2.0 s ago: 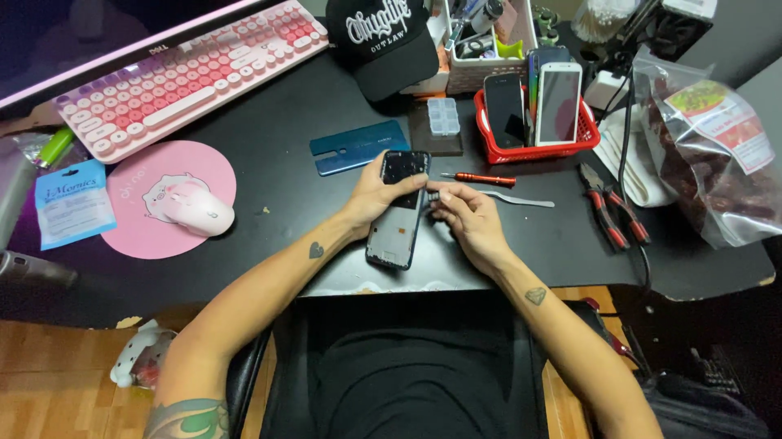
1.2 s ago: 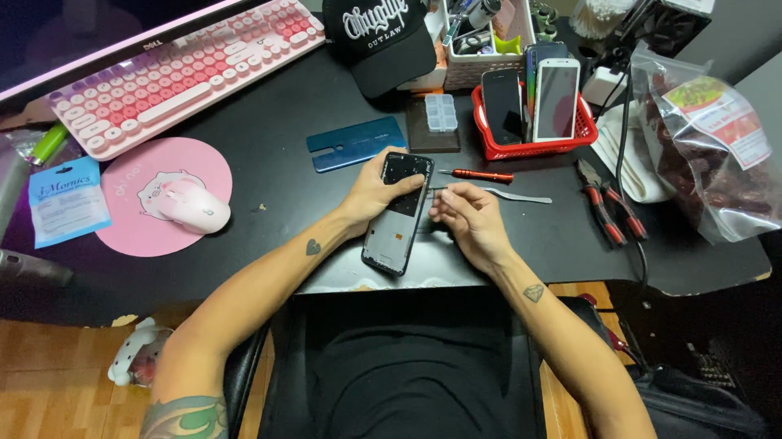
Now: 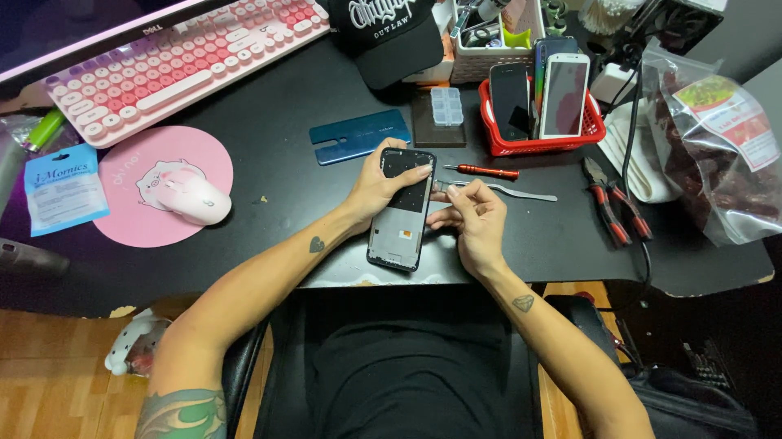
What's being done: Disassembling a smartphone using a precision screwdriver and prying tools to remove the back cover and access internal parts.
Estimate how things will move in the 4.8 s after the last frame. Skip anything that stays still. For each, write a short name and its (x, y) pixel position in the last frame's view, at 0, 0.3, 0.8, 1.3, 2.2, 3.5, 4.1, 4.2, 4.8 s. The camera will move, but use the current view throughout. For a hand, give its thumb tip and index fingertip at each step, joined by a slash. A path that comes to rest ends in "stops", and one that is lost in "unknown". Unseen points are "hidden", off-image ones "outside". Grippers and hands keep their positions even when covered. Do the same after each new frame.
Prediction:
opened black smartphone body: (401, 210) (400, 209) (401, 210) (401, 211) (400, 207) (401, 190) (416, 170) (407, 155) (368, 127)
left hand: (436, 170)/(415, 156) (431, 169)/(411, 156) (432, 175)/(413, 147) (432, 178)/(423, 149) (439, 175)/(434, 150) (404, 139)/(398, 129) (406, 148)/(434, 151) (380, 134)/(435, 147) (312, 102)/(379, 117)
right hand: (451, 188)/(453, 199) (447, 191)/(449, 199) (445, 191)/(446, 200) (435, 196)/(435, 203) (416, 215)/(433, 189) (412, 228)/(415, 193) (419, 216)/(423, 191) (412, 216)/(418, 193) (383, 138)/(375, 115)

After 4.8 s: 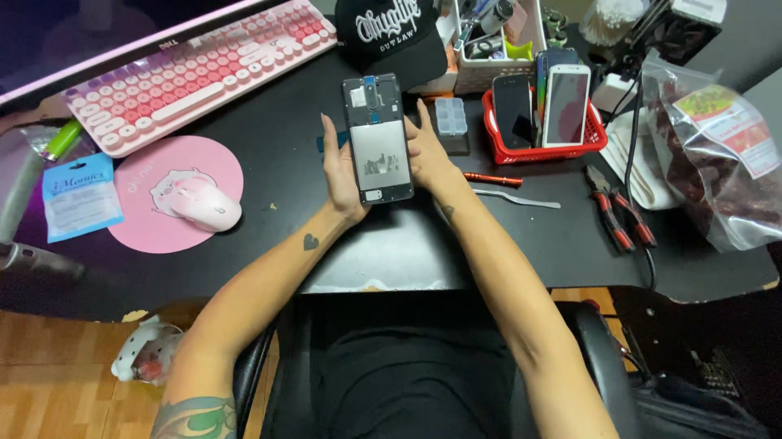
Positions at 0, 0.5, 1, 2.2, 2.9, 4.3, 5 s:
opened black smartphone body: (378, 139) (384, 153) (403, 166) (426, 208) (421, 198) (605, 60) (565, 103)
teal phone back cover: (330, 144) (326, 186) (441, 158) (430, 206) (423, 197) (605, 58) (564, 103)
left hand: (324, 116)/(388, 129) (329, 120)/(405, 142) (358, 134)/(431, 163) (449, 203)/(445, 192) (447, 161)/(447, 179) (417, 157)/(435, 146) (416, 155)/(434, 156)
right hand: (390, 149)/(383, 127) (407, 112)/(403, 101) (416, 141)/(422, 107) (433, 223)/(461, 220) (431, 216)/(437, 236) (565, 71)/(627, 47) (532, 73)/(600, 21)

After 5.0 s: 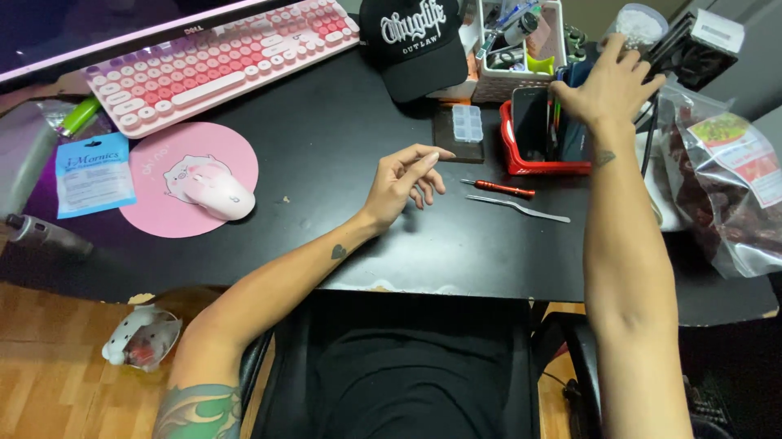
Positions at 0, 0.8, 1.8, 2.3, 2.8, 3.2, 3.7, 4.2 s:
iridescent smartphone: (560, 93) (572, 73) (464, 217) (467, 220) (478, 220) (477, 198) (480, 197) (481, 203)
left hand: (434, 156)/(451, 159) (436, 162)/(450, 163) (447, 231)/(469, 158) (444, 226)/(453, 198) (440, 212)/(441, 195) (437, 197)/(432, 187) (447, 197)/(432, 179) (451, 203)/(434, 187)
right hand: (548, 84)/(620, 38) (552, 80)/(613, 52) (451, 246)/(450, 183) (455, 241)/(448, 206) (493, 249)/(480, 213) (509, 218)/(503, 198) (507, 214)/(504, 194) (512, 220)/(509, 201)

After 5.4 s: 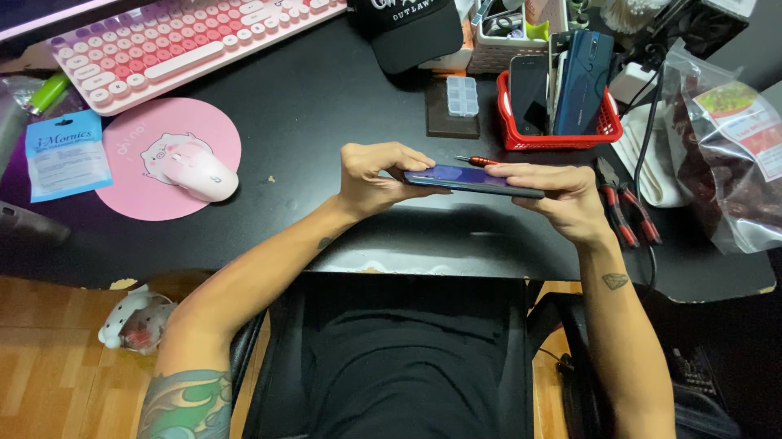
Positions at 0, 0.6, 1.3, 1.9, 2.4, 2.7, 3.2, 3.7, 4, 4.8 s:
iridescent smartphone: (473, 180) (473, 178) (491, 174) (491, 177) (491, 176) (485, 171) (395, 177) (406, 203) stops
silver tweezers: hidden hidden hidden hidden hidden hidden (482, 177) (495, 207) (491, 214) (491, 213)
left hand: (444, 184)/(427, 169) (441, 180)/(428, 167) (442, 172)/(441, 168) (447, 176)/(442, 168) (447, 174)/(442, 169) (446, 170)/(442, 157) (412, 116)/(419, 115) (439, 153)/(442, 149) (439, 155)/(439, 148) (439, 162)/(437, 150)
right hand: (507, 203)/(507, 181) (510, 202)/(509, 180) (509, 184)/(525, 171) (508, 187)/(524, 174) (506, 190)/(522, 173) (502, 190)/(519, 171) (485, 187)/(484, 178) (481, 194)/(480, 188) (475, 206)/(475, 206) (478, 206)/(473, 207)

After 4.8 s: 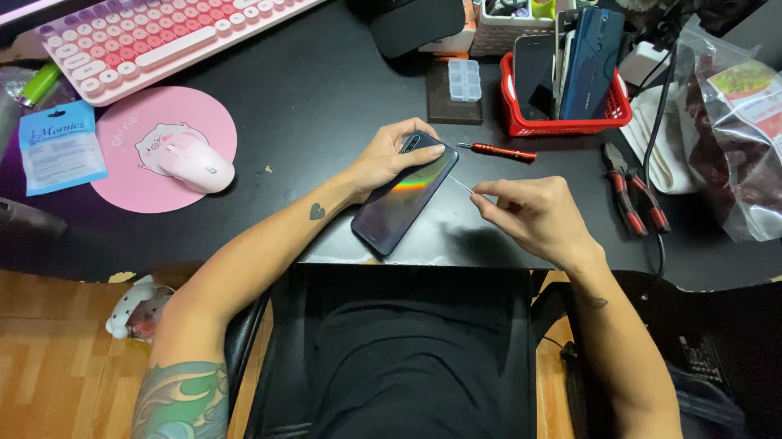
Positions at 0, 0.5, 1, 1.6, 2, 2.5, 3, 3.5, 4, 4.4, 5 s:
iridescent smartphone: (404, 195) (404, 200) (405, 203) (405, 205) (407, 205) (407, 205) (409, 206) (387, 174) (398, 199) stops
silver tweezers: (491, 202) (464, 188) (462, 188) (457, 189) (456, 189) (457, 189) (461, 190) (522, 168) (485, 180) (486, 193) (476, 192)
left hand: (439, 150)/(437, 138) (443, 159)/(442, 146) (445, 161)/(443, 148) (446, 164)/(443, 153) (446, 165)/(442, 155) (447, 163)/(444, 153) (447, 163)/(443, 153) (419, 128)/(414, 121) (436, 151)/(444, 151) (437, 145)/(442, 145) (444, 153)/(446, 150)
right hand: (479, 195)/(474, 196) (475, 194)/(475, 191) (476, 194)/(475, 192) (474, 191)/(468, 197) (476, 191)/(466, 196) (475, 191)/(466, 196) (479, 191)/(473, 196) (534, 175)/(523, 174) (491, 184)/(481, 185) (474, 193)/(462, 183) (473, 195)/(465, 188)

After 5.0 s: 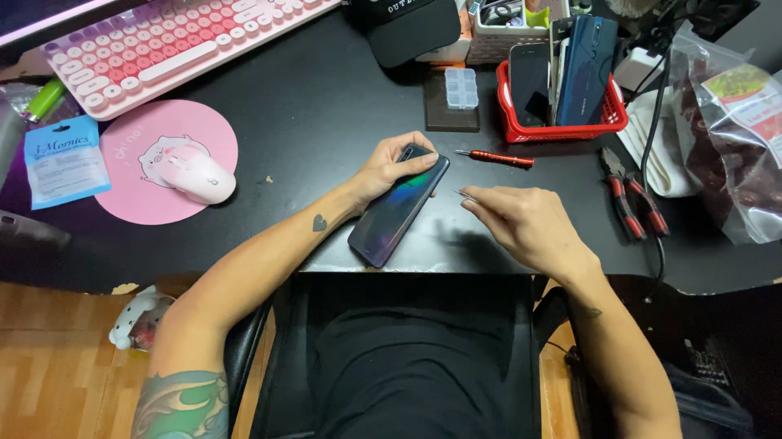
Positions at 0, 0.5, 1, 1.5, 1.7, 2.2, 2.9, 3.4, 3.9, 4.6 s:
silver tweezers: (474, 199) (461, 195) (460, 195) (460, 195) (459, 195) (458, 195) (506, 218) (506, 217) (510, 199) (505, 197)
left hand: (442, 161)/(443, 158) (439, 162)/(436, 156) (451, 172)/(445, 163) (451, 171)/(444, 163) (446, 172)/(438, 162) (457, 180)/(446, 168) (445, 175)/(434, 167) (446, 176)/(435, 168) (453, 172)/(440, 163) (438, 160)/(427, 153)
right hand: (470, 202)/(463, 194) (476, 206)/(470, 201) (477, 205)/(485, 214) (479, 207)/(479, 209) (479, 208)/(480, 211) (481, 207)/(484, 216) (478, 210)/(472, 209) (472, 209)/(466, 204) (470, 193)/(477, 200) (474, 189)/(479, 201)

